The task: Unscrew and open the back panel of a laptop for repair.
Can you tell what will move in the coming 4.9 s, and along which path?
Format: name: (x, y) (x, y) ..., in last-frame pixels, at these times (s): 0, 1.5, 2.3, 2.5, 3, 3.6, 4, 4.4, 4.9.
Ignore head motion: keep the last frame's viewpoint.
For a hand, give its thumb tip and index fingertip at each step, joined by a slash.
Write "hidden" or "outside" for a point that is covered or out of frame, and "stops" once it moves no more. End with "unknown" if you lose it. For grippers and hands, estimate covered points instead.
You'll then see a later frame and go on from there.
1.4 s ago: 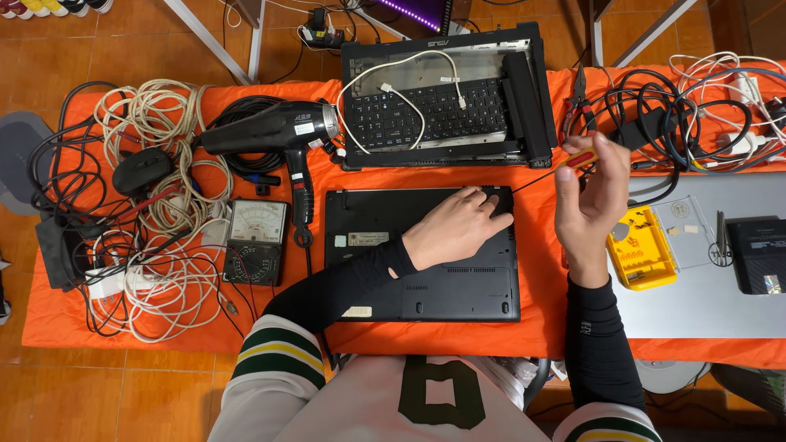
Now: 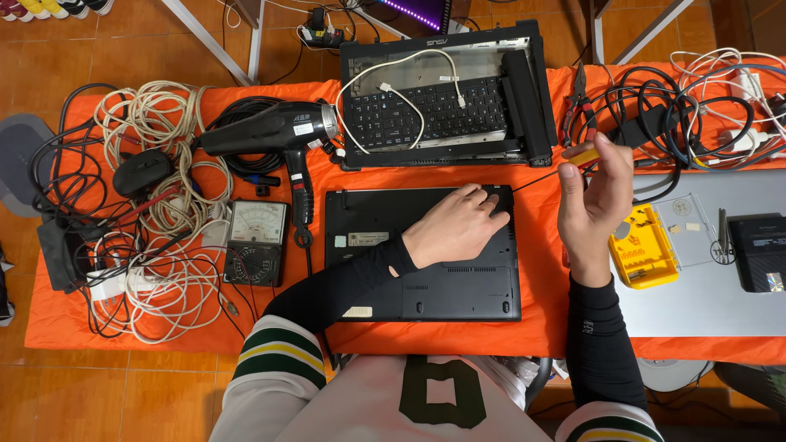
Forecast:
left hand: (484, 227)/(486, 221) (484, 227)/(495, 218) (483, 228)/(500, 216) (482, 228)/(500, 216) (480, 227)/(496, 215) (477, 228)/(491, 216) (477, 232)/(496, 212) stops

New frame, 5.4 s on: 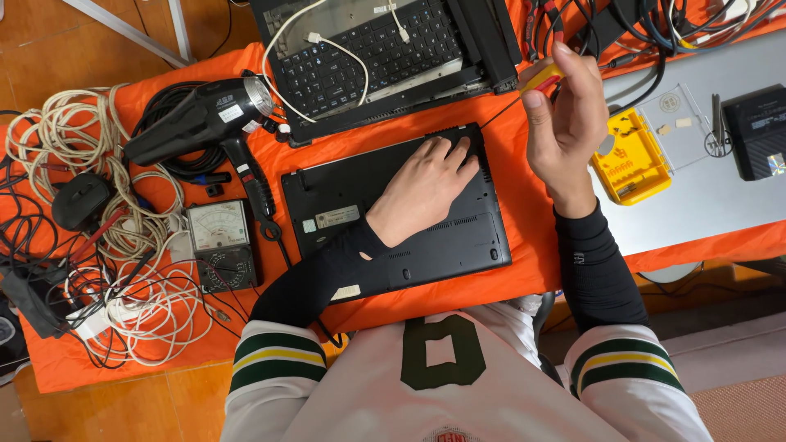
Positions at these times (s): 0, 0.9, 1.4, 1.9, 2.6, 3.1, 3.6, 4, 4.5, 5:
yellow and red handled screwdriver: (537, 81) (536, 90) (530, 88) (530, 87) (536, 86) (535, 86) (555, 77) (661, 75) (778, 158) (772, 166)
left hand: (444, 182)/(471, 156) (444, 190)/(466, 165) (442, 186)/(466, 158) (441, 186)/(466, 160) (440, 187)/(465, 162) (440, 186)/(465, 161) (440, 185)/(464, 160) (443, 189)/(463, 167) (442, 191)/(459, 177) (438, 185)/(460, 167)
right hand: (527, 91)/(556, 48) (512, 96)/(547, 52) (510, 99)/(542, 53) (517, 97)/(550, 49) (522, 97)/(554, 52) (520, 97)/(553, 51) (542, 88)/(584, 44) (678, 76)/(756, 49) outside outside

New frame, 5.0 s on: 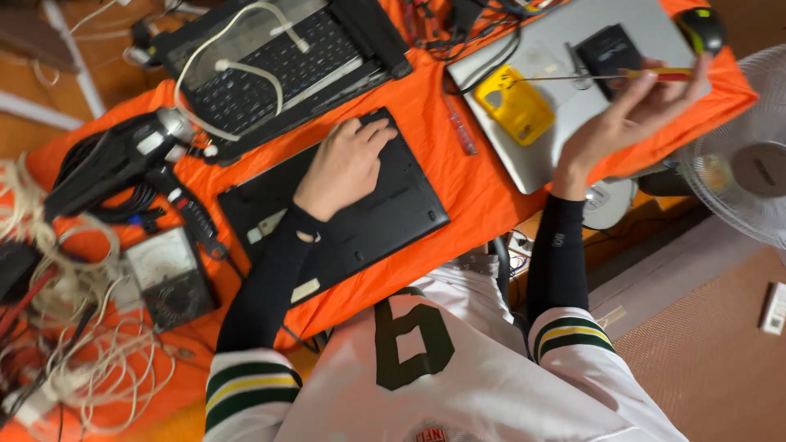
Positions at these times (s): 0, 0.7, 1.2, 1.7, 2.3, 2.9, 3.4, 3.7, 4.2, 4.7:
yellow and red handled screwdriver: (631, 75) (485, 98) (346, 88) (346, 117) (274, 151) (276, 153) (270, 157) (266, 150) (264, 156) (264, 167)
left hand: (369, 154)/(385, 131) (252, 174)/(260, 173) (308, 185)/(292, 156) (312, 187)/(300, 157) (307, 192)/(304, 178) (310, 197)/(308, 181) (305, 198)/(302, 182) (310, 204)/(302, 184) stops
right hand: (651, 76)/(704, 66) (501, 87)/(508, 77) (350, 90)/(358, 49) (352, 122)/(359, 85) (280, 159)/(262, 154) (286, 160)/(261, 151) (279, 165)/(252, 157) (272, 157)/(242, 152) (270, 168)/(235, 161) (272, 170)/(232, 169)

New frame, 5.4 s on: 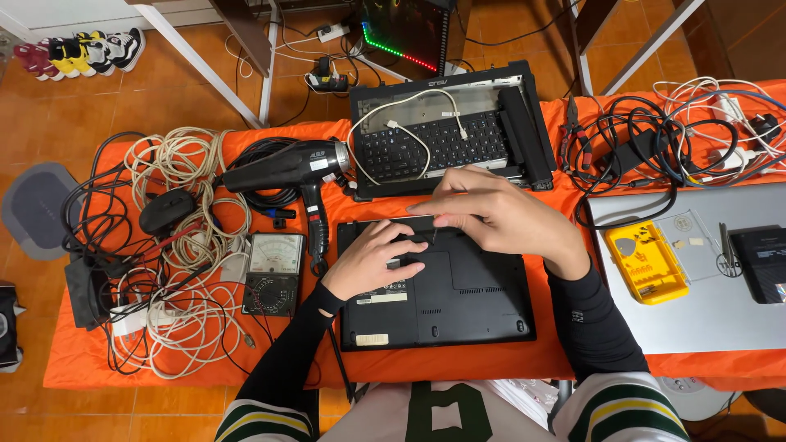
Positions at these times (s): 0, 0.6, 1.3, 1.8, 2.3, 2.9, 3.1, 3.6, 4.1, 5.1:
yellow and red handled screwdriver: (437, 220) (438, 214) (433, 226) (430, 238) stops
right hand: (438, 229)/(410, 212) (435, 222)/(414, 209) (430, 240)/(408, 218) (427, 251)/(403, 230) stops

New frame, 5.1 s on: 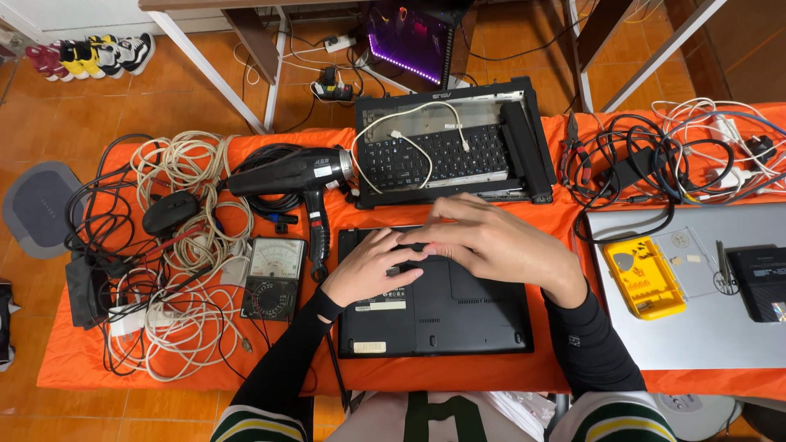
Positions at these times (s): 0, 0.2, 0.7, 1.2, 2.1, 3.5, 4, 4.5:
yellow and red handled screwdriver: (431, 247) (430, 251) (431, 251) (433, 249) (435, 242) (430, 243) (443, 232) (446, 222)
right hand: (430, 258)/(410, 242) (430, 258)/(410, 241) (430, 259)/(409, 241) (434, 256)/(407, 238) (433, 255)/(410, 237) (432, 253)/(412, 236) (443, 240)/(422, 226) (447, 232)/(424, 215)

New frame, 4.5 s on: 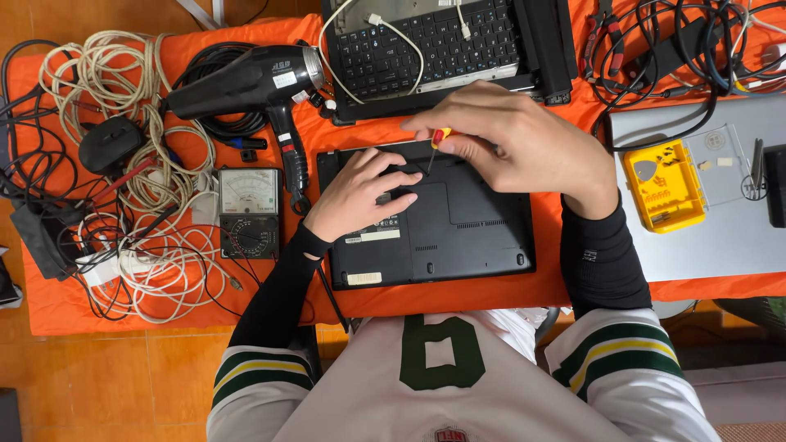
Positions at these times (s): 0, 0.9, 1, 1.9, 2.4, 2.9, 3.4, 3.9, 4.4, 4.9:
yellow and red handled screwdriver: (438, 138) (431, 154) (431, 154) (428, 161) (438, 158) (453, 152) (452, 157) (441, 161) (434, 150) (426, 157)
left hand: (411, 200)/(416, 179) (409, 207)/(414, 187) (409, 208)/(415, 188) (408, 209)/(413, 189) (411, 210)/(416, 190) (426, 181)/(407, 176) (428, 181)/(414, 177) (429, 179)/(417, 179) (424, 168)/(417, 171) (411, 165)/(406, 170)
right hand: (440, 151)/(410, 131) (436, 165)/(406, 151) (431, 169)/(402, 150) (433, 171)/(401, 153) (439, 170)/(413, 150) (451, 153)/(435, 129) (444, 163)/(440, 138) (433, 162)/(439, 137) (430, 160)/(444, 136) (420, 167)/(431, 160)

